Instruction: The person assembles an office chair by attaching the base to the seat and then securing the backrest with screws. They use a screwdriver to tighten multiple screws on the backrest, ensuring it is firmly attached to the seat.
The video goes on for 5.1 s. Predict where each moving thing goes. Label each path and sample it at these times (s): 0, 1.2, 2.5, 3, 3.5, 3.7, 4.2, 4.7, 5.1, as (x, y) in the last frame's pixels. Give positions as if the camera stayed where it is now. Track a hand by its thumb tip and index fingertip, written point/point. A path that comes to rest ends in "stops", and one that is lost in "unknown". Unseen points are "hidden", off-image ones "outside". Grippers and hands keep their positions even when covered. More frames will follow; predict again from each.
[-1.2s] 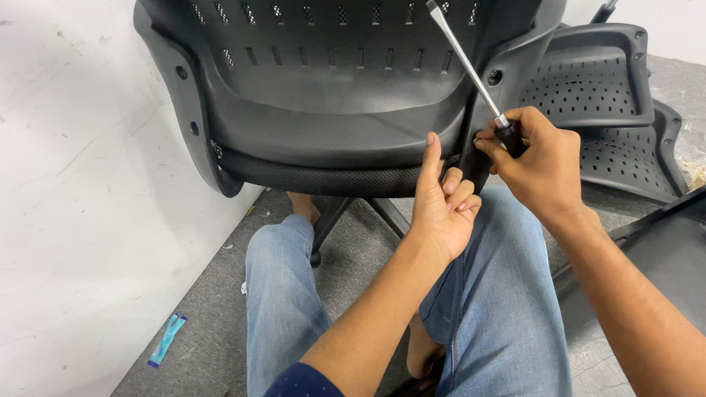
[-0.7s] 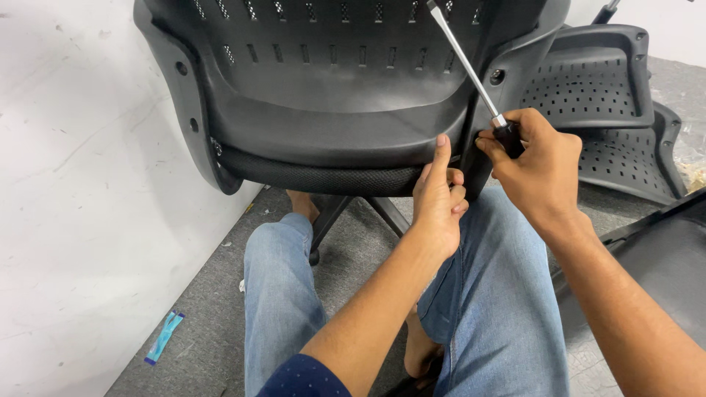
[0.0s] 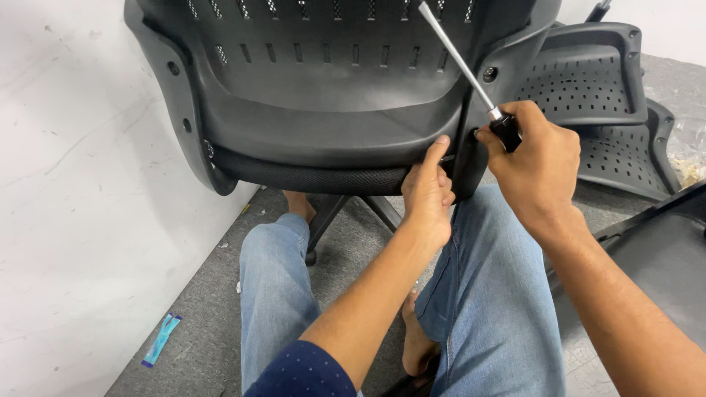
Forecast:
black-handled screwdriver: (485, 100) (529, 132) (559, 165) (555, 167) (561, 166) (562, 173) (451, 120) (369, 129) (365, 149)
black office chair: (329, 108) (350, 98) (363, 91) (363, 91) (366, 89) (367, 98) (395, 87) stops
metal screw: (477, 132) (494, 111) (517, 82) (519, 79) (525, 79) stops
metal screw: hidden hidden hidden hidden hidden hidden hidden (371, 157) (368, 176)
left hand: (446, 137)/(432, 172) (488, 125)/(458, 154) (506, 98)/(492, 111) (506, 99)/(492, 109) (506, 101)/(490, 113) (487, 97)/(476, 115) (428, 140)/(431, 123) (296, 129)/(278, 119) (244, 108)/(229, 122)
right hand: (482, 131)/(501, 113) (537, 173)/(552, 145) (569, 190)/(570, 189) (569, 182)/(552, 197) (574, 181)/(559, 198) (570, 191)/(560, 211) (445, 159)/(450, 163) (374, 168)/(373, 166) (370, 187)/(369, 181)

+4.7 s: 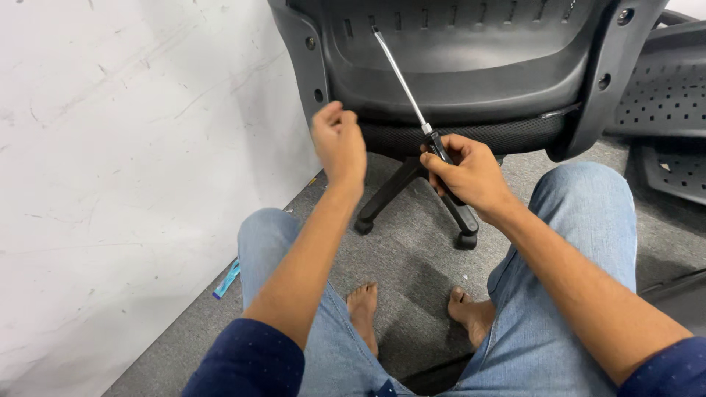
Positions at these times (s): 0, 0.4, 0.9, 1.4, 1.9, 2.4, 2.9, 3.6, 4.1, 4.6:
black-handled screwdriver: (421, 120) (415, 139) (413, 127) (424, 100) (353, 125) (352, 137) (382, 92) (453, 151) (454, 129) (454, 134)
black office chair: (452, 77) (448, 83) (461, 87) (470, 83) (469, 86) (468, 82) (466, 81) (472, 75) (466, 73) (462, 73)
metal screw: (424, 149) (418, 167) (417, 179) (404, 152) (381, 145) hidden hidden (391, 103) (397, 78) (397, 77)
left hand: (353, 115)/(339, 105) (311, 93)/(299, 105) (347, 114)/(336, 103) (367, 123)/(361, 115) (367, 135)/(367, 123) (375, 141)/(371, 127) (384, 141)/(380, 125) (389, 115)/(381, 95) (394, 86)/(387, 74) (393, 86)/(386, 73)
right hand: (422, 158)/(421, 157) (415, 177)/(415, 171) (413, 184)/(416, 176) (412, 156)/(410, 151) (384, 148)/(389, 134) (399, 142)/(390, 127) (395, 131)/(420, 128) (474, 193)/(476, 167) (488, 168)/(485, 134) (482, 177)/(472, 145)

